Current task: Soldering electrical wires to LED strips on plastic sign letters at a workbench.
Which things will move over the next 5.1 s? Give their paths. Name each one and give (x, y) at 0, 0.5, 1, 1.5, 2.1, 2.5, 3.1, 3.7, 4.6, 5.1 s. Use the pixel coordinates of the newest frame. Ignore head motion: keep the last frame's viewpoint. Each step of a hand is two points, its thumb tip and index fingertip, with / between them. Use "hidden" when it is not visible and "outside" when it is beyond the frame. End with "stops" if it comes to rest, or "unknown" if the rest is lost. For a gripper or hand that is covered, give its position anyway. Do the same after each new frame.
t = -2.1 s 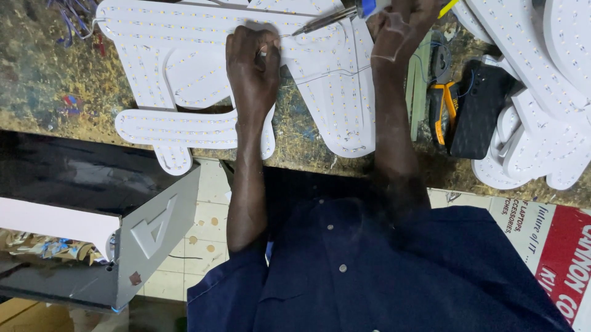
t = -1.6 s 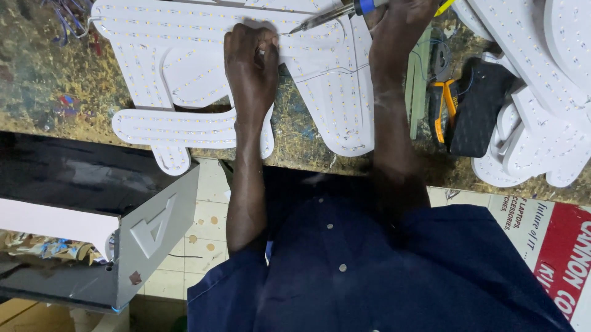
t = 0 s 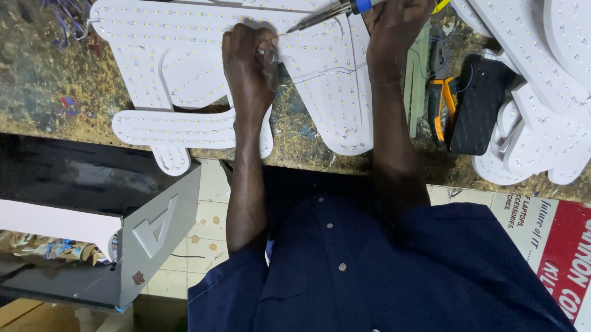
blue soldering iron: (363, 5) outside outside outside outside outside outside outside outside outside
white LED letter h: (228, 50) (228, 50) (228, 50) (233, 56) (176, 4) outside outside outside stops
thin silver solder wire: (323, 71) (324, 65) (334, 77) (274, 51) stops
short white wire piece: (83, 31) (83, 31) (83, 31) (83, 31) (39, 34) hidden hidden hidden outside outside
left hand: (268, 50)/(272, 40) (259, 40)/(262, 41) (255, 100)/(253, 93) (276, 114)/(270, 93) (225, 49)/(219, 53) outside outside (202, 5)/outside outside outside

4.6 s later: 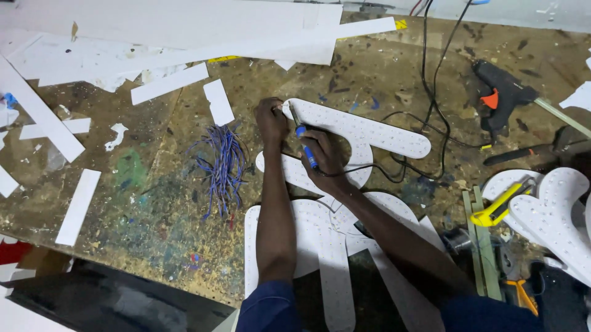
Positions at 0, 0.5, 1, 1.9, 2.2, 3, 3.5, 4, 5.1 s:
blue soldering iron: (302, 135) (300, 134) (299, 136) (309, 131) (305, 131) (422, 194) (446, 202) (432, 205) (479, 215)
thin silver solder wire: (346, 232) (346, 232) (346, 232) (346, 232) (346, 232) (376, 228) (387, 255) (381, 256) (398, 249)
short white wire piece: (283, 105) (283, 107) (282, 107) (250, 108) (248, 107) hidden hidden hidden hidden
left hand: (278, 105)/(283, 104) (281, 103)/(283, 104) (281, 102)/(282, 104) (275, 101)/(273, 98) (273, 103)/(268, 96) (332, 210)/(327, 202) (319, 262)/(321, 265) (322, 268)/(324, 266) (358, 213)/(359, 214)
right hand: (299, 151)/(298, 141) (297, 152)/(296, 142) (298, 154)/(294, 143) (304, 151)/(303, 138) (301, 150)/(301, 140) (429, 204)/(431, 195) (456, 214)/(458, 202) (450, 213)/(440, 198) (503, 215)/(485, 214)

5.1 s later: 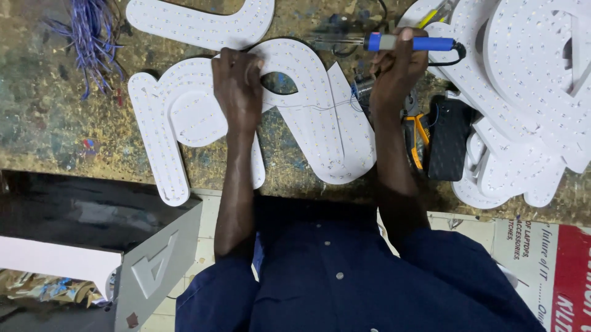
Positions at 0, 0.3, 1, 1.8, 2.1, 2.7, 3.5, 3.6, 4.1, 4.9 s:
blue soldering iron: (384, 42) (371, 47) (369, 36) (356, 32) stops
thin silver solder wire: (314, 107) (293, 104) (301, 122) (313, 129) stops
left hand: (254, 61)/(257, 63) (208, 96)/(209, 94) (246, 92)/(245, 92) (275, 76)/(278, 77) (274, 76)/(278, 77) (274, 75)/(276, 77) (274, 75)/(267, 85) (273, 76)/(270, 80) (275, 73)/(273, 79) (273, 70)/(277, 70)
right hand: (406, 35)/(392, 41) (392, 37)/(378, 46) (390, 22)/(384, 16) (374, 13)/(367, 19) (373, 13)/(365, 21) (371, 13)/(366, 15) (372, 17)/(365, 22) (373, 17)/(366, 18) (373, 15)/(363, 22) (372, 14)/(367, 18)

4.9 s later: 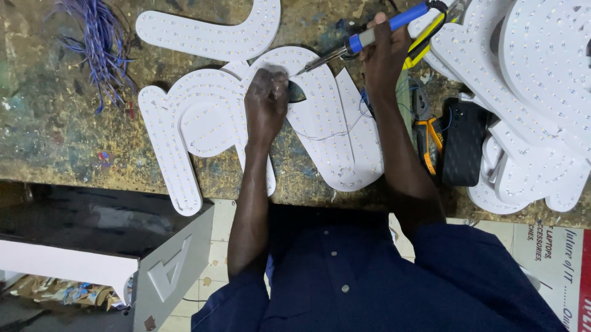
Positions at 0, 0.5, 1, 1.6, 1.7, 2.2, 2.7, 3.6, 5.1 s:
blue soldering iron: (364, 39) (366, 39) (365, 39) (382, 24) (413, 7) (412, 36) (388, 49) (378, 52) (378, 54)
thin silver solder wire: (323, 138) (323, 138) (324, 137) (325, 135) (327, 135) (331, 136) (331, 120) (330, 130) (329, 130)
left hand: (281, 80)/(285, 79) (283, 83)/(289, 79) (285, 82)/(290, 79) (275, 77)/(278, 69) (276, 78)/(278, 69) (276, 82)/(280, 74) (284, 59)/(289, 60) (291, 72)/(295, 70) (291, 71)/(296, 71)
right hand: (381, 20)/(376, 24) (383, 21)/(376, 28) (382, 21)/(373, 31) (405, 8)/(387, 14) outside (432, 27)/(421, 30) (408, 35)/(392, 45) (395, 37)/(382, 45) (396, 40)/(383, 46)

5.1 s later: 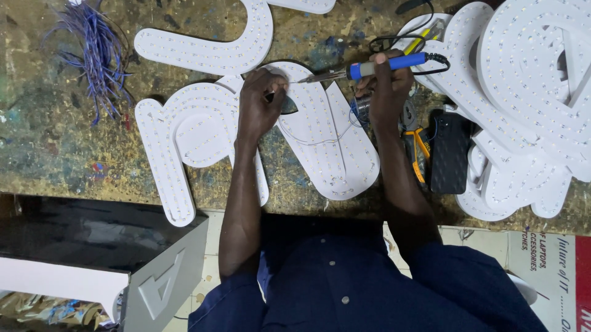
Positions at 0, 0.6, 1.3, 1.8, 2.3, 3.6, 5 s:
blue soldering iron: (364, 70) (363, 71) (366, 69) (365, 70) (365, 69) (365, 70) (460, 43)
thin silver solder wire: (319, 142) (321, 143) (320, 141) (324, 139) (326, 137) (321, 138) (413, 145)
left hand: (281, 86)/(286, 86) (283, 87)/(286, 86) (288, 80)/(289, 78) (280, 86)/(289, 78) (282, 84)/(291, 79) (282, 85)/(291, 78) (348, 100)/(351, 81)
right hand: (380, 57)/(368, 63) (380, 57)/(367, 64) (382, 58)/(367, 63) (381, 57)/(371, 64) (382, 57)/(370, 62) (381, 61)/(368, 64) (483, 53)/(474, 43)

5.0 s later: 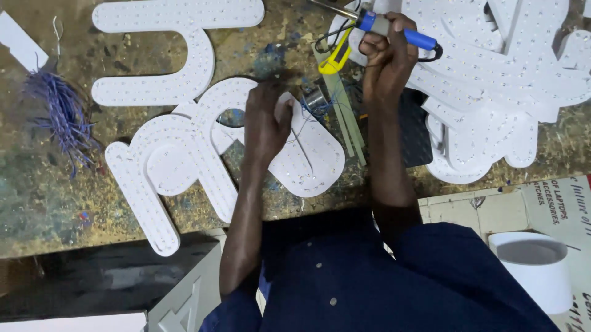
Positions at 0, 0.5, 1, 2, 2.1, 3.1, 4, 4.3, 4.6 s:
blue soldering iron: (375, 24) (383, 25) (385, 17) (381, 20) (382, 19) (281, 67) (223, 111) (234, 106) (255, 85)
short blue wire piece: hidden (337, 91) (295, 71) (346, 106) (353, 98) (211, 142) (223, 137) (229, 138) (217, 127)
left hand: (288, 101)/(287, 83) (339, 89)/(352, 75) (282, 64)/(281, 64) (347, 113)/(345, 108) (362, 107)/(352, 103) (204, 146)/(208, 144) (225, 146)/(226, 145) (224, 142)/(228, 144) (213, 134)/(218, 135)
right hand: (397, 28)/(389, 20) (401, 32)/(396, 21) (390, 36)/(393, 26) (391, 40)/(391, 32) (393, 40)/(393, 31) (276, 96)/(269, 94) (225, 140)/(225, 139) (233, 137)/(232, 134) (257, 99)/(241, 99)

